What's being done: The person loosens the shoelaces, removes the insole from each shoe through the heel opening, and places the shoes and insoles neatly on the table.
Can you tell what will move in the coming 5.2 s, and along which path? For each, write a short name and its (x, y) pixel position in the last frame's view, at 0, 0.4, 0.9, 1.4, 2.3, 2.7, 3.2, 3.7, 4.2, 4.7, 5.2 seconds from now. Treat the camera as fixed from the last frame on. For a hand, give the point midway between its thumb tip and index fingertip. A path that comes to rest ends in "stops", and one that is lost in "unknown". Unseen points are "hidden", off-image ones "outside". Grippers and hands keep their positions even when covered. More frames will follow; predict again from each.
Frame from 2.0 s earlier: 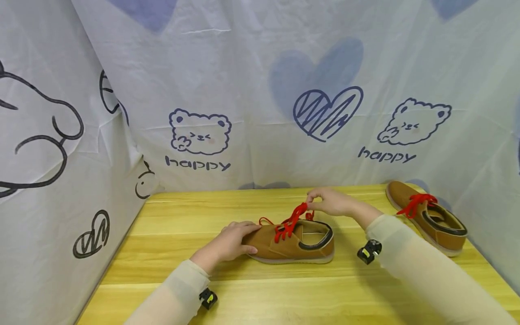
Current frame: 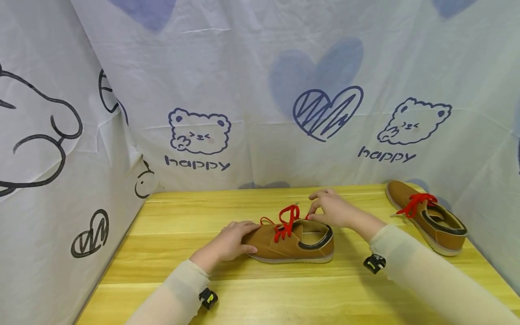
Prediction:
right hand: (305, 216) (307, 220) (309, 226) (312, 229) (308, 228) (305, 234) (303, 234) (301, 232) (298, 237) (297, 236) (305, 234)

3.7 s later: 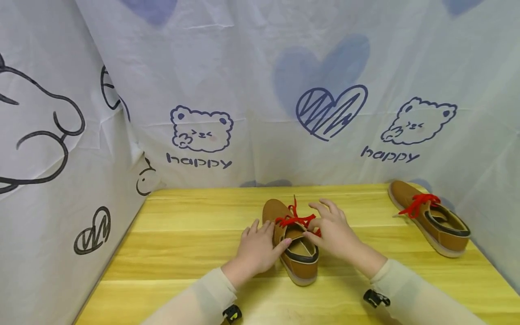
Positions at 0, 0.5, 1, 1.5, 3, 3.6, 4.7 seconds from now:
left hand: (279, 226) (277, 224) (279, 223) (274, 224) (272, 220) (264, 221) (273, 225)
right hand: (303, 232) (300, 236) (299, 235) (307, 234) (304, 221) (311, 221) (301, 222)

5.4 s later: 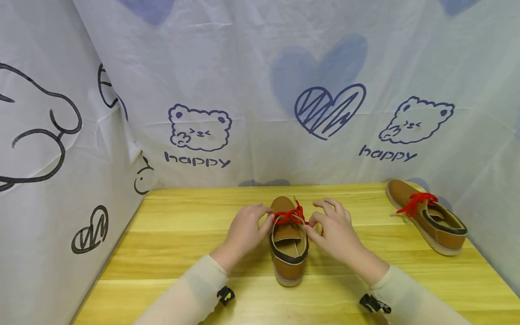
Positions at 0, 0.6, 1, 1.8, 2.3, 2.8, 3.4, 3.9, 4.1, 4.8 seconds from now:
left hand: (272, 211) (270, 195) (276, 201) (271, 208) (274, 199) (267, 206) (263, 209) (263, 210) (261, 212) (253, 227)
right hand: (304, 227) (302, 239) (302, 241) (310, 232) (312, 237) (314, 230) (312, 219) (311, 230) (312, 231) (309, 227)

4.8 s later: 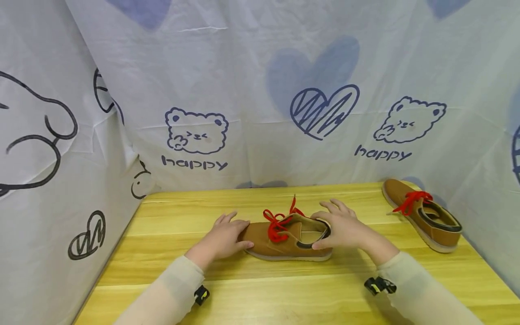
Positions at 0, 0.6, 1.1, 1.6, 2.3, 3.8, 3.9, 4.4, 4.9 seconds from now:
tan insole: (310, 237) (310, 237) (310, 237) (308, 236) (306, 233) (314, 228) (316, 227) (323, 229) (323, 229)
left hand: (251, 229) (255, 229) (255, 230) (263, 232) (265, 232) (264, 236) stops
right hand: (307, 227) (313, 218) (309, 216) (300, 229) (302, 229) (323, 217) (326, 215) (325, 219) (319, 217)

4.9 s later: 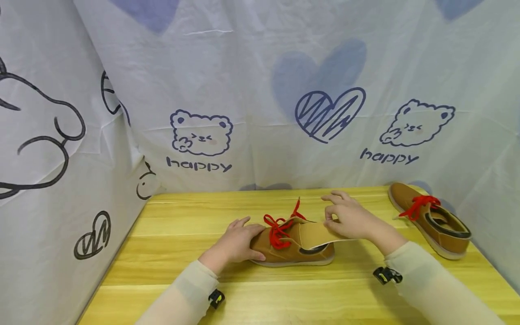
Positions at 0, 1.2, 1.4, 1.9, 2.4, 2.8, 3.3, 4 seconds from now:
tan insole: (327, 233) (334, 234) (343, 234) (358, 232) (353, 223) (350, 223) (344, 222) (343, 223)
right hand: (323, 221) (325, 219) (333, 219) (345, 215) (346, 203) (348, 203) (346, 207) (352, 209)

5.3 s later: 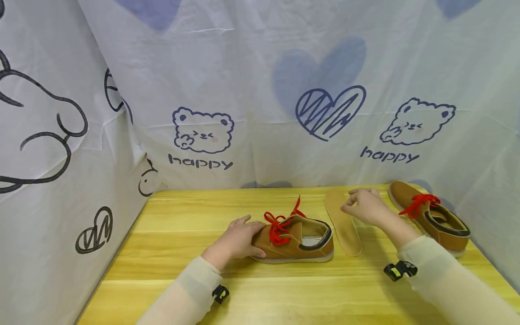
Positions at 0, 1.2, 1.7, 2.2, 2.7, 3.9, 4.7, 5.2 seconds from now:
brown shoe with red laces: (291, 242) (291, 241) (291, 241) (288, 241) (290, 242) (287, 242) (285, 242) (280, 240)
left hand: (264, 235) (263, 234) (260, 233) (258, 225) (258, 223) (263, 214) (269, 225) (265, 219)
right hand: (337, 208) (320, 221) (320, 223) (319, 233) (315, 216) (306, 224) (297, 228) (291, 230)

